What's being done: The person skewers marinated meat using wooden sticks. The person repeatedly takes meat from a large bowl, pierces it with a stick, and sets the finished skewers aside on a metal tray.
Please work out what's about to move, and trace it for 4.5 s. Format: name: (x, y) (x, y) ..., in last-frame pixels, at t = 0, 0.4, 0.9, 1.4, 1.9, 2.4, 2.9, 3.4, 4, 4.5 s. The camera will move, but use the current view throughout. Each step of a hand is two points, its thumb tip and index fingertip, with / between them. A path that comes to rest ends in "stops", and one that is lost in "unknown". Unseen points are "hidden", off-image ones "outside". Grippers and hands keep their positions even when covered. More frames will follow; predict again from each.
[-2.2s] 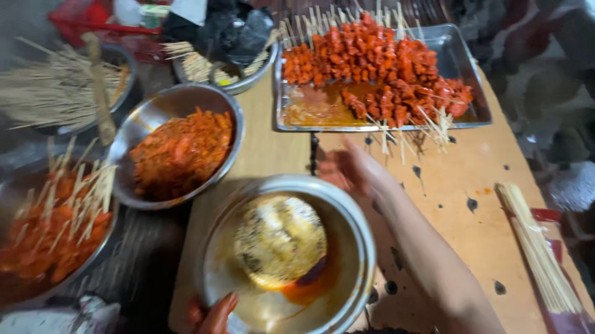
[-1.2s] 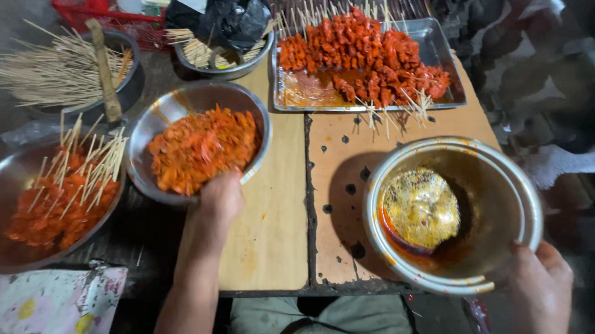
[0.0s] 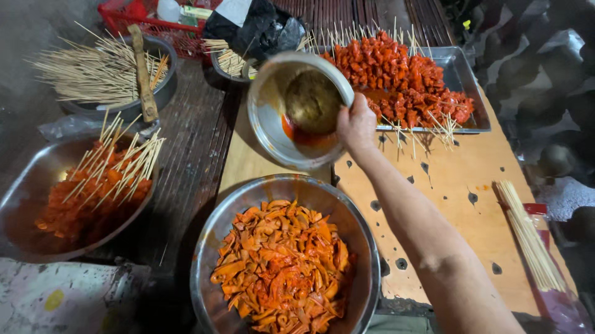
metal pot with sauce residue: (301, 109) (324, 116) (318, 121) (352, 81) (309, 153) (341, 88) (311, 96) (329, 124) (327, 123) (323, 125)
large steel bowl of marinated meat strips: (284, 260) (287, 256) (289, 244) (291, 240) (291, 247) (291, 247) (291, 247) (291, 247) (291, 247) (289, 253)
left hand: (288, 333)/(292, 320) (303, 333)/(306, 319) (308, 332)/(309, 318) (301, 332)/(306, 314) (286, 292)/(281, 270) (282, 289)/(279, 248) (282, 310)/(274, 260) (281, 313)/(276, 263) (278, 285)/(268, 252) (217, 273)/(208, 242)
right hand: (345, 106)/(349, 99) (374, 107)/(377, 95) (365, 120)/(371, 115) (412, 100)/(415, 89) (394, 200)/(400, 168) (394, 126)/(395, 126) (360, 110)/(365, 109) (379, 139)/(384, 136) (371, 144)/(387, 125) (367, 147)/(377, 135)

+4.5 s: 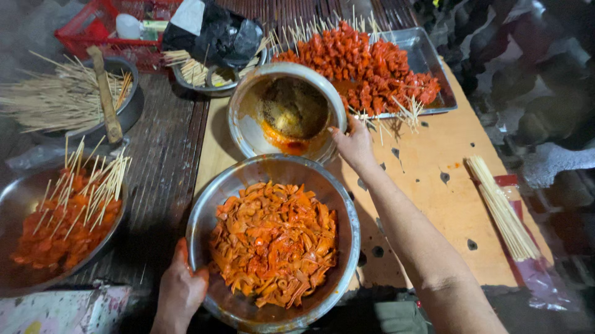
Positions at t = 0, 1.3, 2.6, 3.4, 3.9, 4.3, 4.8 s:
metal pot with sauce residue: (287, 113) (318, 98) stops
large steel bowl of marinated meat strips: (273, 243) (294, 244) stops
red plastic packet of wooden skewers: (509, 225) (509, 225) (482, 215) (375, 298) (369, 301) (373, 312) (457, 291)
handful of bare wooden skewers: hidden hidden hidden hidden (318, 229) (322, 237) (263, 214)
left hand: (200, 270)/(188, 241) (217, 250)/(202, 225) (294, 257)/(285, 232) (337, 242)/(340, 237) (297, 204)/(301, 204) (320, 216)/(324, 216) (227, 173)/(231, 178)
right hand: (331, 129)/(340, 117) (357, 132)/(357, 129) (477, 204)/(480, 203) (374, 302)/(358, 286) (363, 329)/(354, 296) outside/(357, 297) (452, 323)/(446, 299)

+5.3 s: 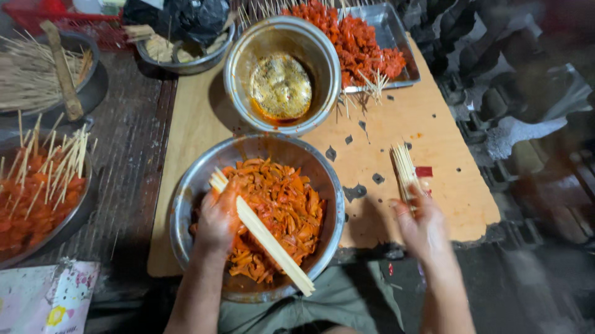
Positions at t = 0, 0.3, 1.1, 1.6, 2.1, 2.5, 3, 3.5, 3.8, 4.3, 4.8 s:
red plastic packet of wooden skewers: (415, 199) (421, 210) stops
handful of bare wooden skewers: (262, 232) (287, 228) (349, 216) (355, 220) (358, 220) (360, 221) (357, 223) (362, 224) (352, 222) (323, 226) (321, 232)
left hand: (234, 186)/(239, 193) (278, 201)/(281, 206) (279, 202)/(282, 188) (267, 239)/(273, 235) (229, 191)/(232, 180) (281, 184)/(277, 165) (238, 214)/(246, 203) (277, 164)/(279, 163) (269, 180)/(272, 163) (270, 207)/(281, 190) (284, 243)/(297, 219)
right hand: (396, 204)/(409, 187) (298, 271)/(288, 269) (349, 249)/(338, 248) (352, 251)/(346, 249) (355, 256)/(352, 251) (355, 254)/(351, 251) (352, 259)/(349, 255) (355, 261)/(354, 255) (349, 263)/(347, 255) (323, 267)/(323, 264) (325, 275)/(323, 271)

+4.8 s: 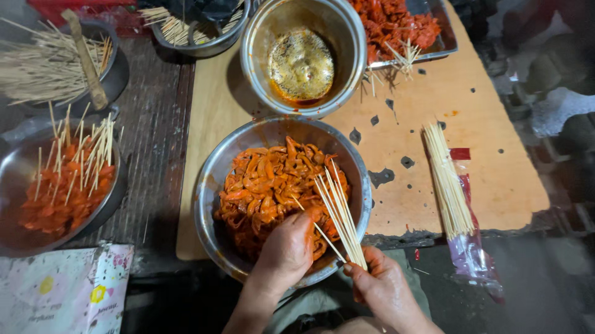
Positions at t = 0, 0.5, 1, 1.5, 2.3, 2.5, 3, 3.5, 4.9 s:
handful of bare wooden skewers: (343, 223) (376, 211) (370, 214) (379, 208) (394, 206) (397, 206) (395, 208) (394, 204) (370, 215)
small piece of marinated meat: (311, 215) (341, 202) (338, 204) (343, 197) (358, 195) (361, 194) (357, 197) (359, 191) hidden
left hand: (305, 234)/(319, 210) (267, 198)/(272, 185) (290, 171)/(294, 161) (250, 171)/(251, 160) (276, 185)/(279, 186) (314, 221)/(319, 221) (292, 195)/(295, 194) (288, 199)/(292, 199) (302, 193)/(308, 183)
right hand: (347, 267)/(345, 262) (377, 253)/(374, 252) (372, 255)/(369, 254) (378, 248)/(374, 246) (392, 247)/(390, 245) (394, 246)/(389, 242) (395, 252)/(390, 249) (389, 240)/(386, 239) (372, 255)/(370, 256)

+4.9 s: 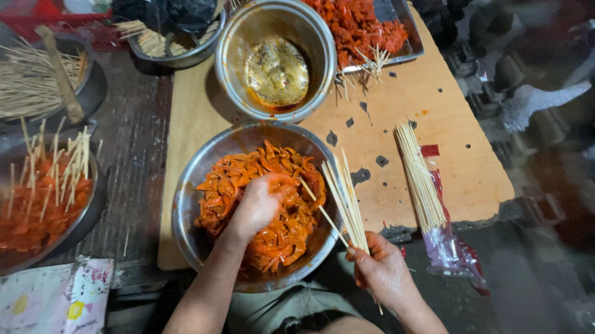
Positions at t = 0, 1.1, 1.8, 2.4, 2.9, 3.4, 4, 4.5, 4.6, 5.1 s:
handful of bare wooden skewers: (350, 212) (324, 216) (321, 217) (310, 212) (298, 209) (321, 203) (323, 219) (315, 220) (315, 221) (309, 222)
left hand: (283, 194)/(288, 184) (271, 190)/(273, 179) (267, 196)/(270, 182) (259, 199)/(265, 187) (249, 209)/(252, 197) (272, 205)/(288, 203) (249, 193)/(253, 182) (253, 204)/(255, 186) (252, 205)/(254, 189) (262, 214)/(258, 195)
right hand: (352, 250)/(351, 251) (327, 256)/(326, 257) (328, 259)/(326, 256) (318, 255)/(314, 253) (305, 251)/(304, 250) (325, 246)/(324, 242) (322, 261)/(321, 246) (325, 265)/(325, 259) (327, 268)/(325, 262) (324, 265)/(326, 257)

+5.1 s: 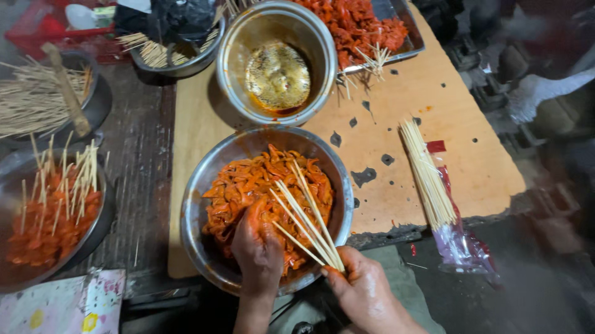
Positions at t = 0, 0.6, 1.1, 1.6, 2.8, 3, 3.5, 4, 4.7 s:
handful of bare wooden skewers: (311, 227) (376, 200) (374, 211) (339, 216) (332, 219) (360, 208) (354, 213) (325, 223) (323, 211)
small piece of marinated meat: hidden (358, 219) (358, 231) (328, 239) (329, 246) (350, 229) (347, 238) (322, 253) hidden
left hand: (263, 222)/(258, 202) (284, 189)/(284, 174) (291, 197)/(298, 186) (272, 199)/(278, 192) (278, 231)/(277, 223) (258, 217)/(261, 209) (278, 207)/(276, 198) (263, 201)/(268, 192) (262, 208)/(256, 190)
right hand: (328, 271)/(330, 263) (371, 242)/(371, 237) (372, 251)/(371, 245) (344, 260)/(343, 251) (346, 265)/(344, 256) (364, 249)/(365, 242) (365, 259)/(365, 249) (341, 272)/(339, 265) (332, 260)/(326, 251)

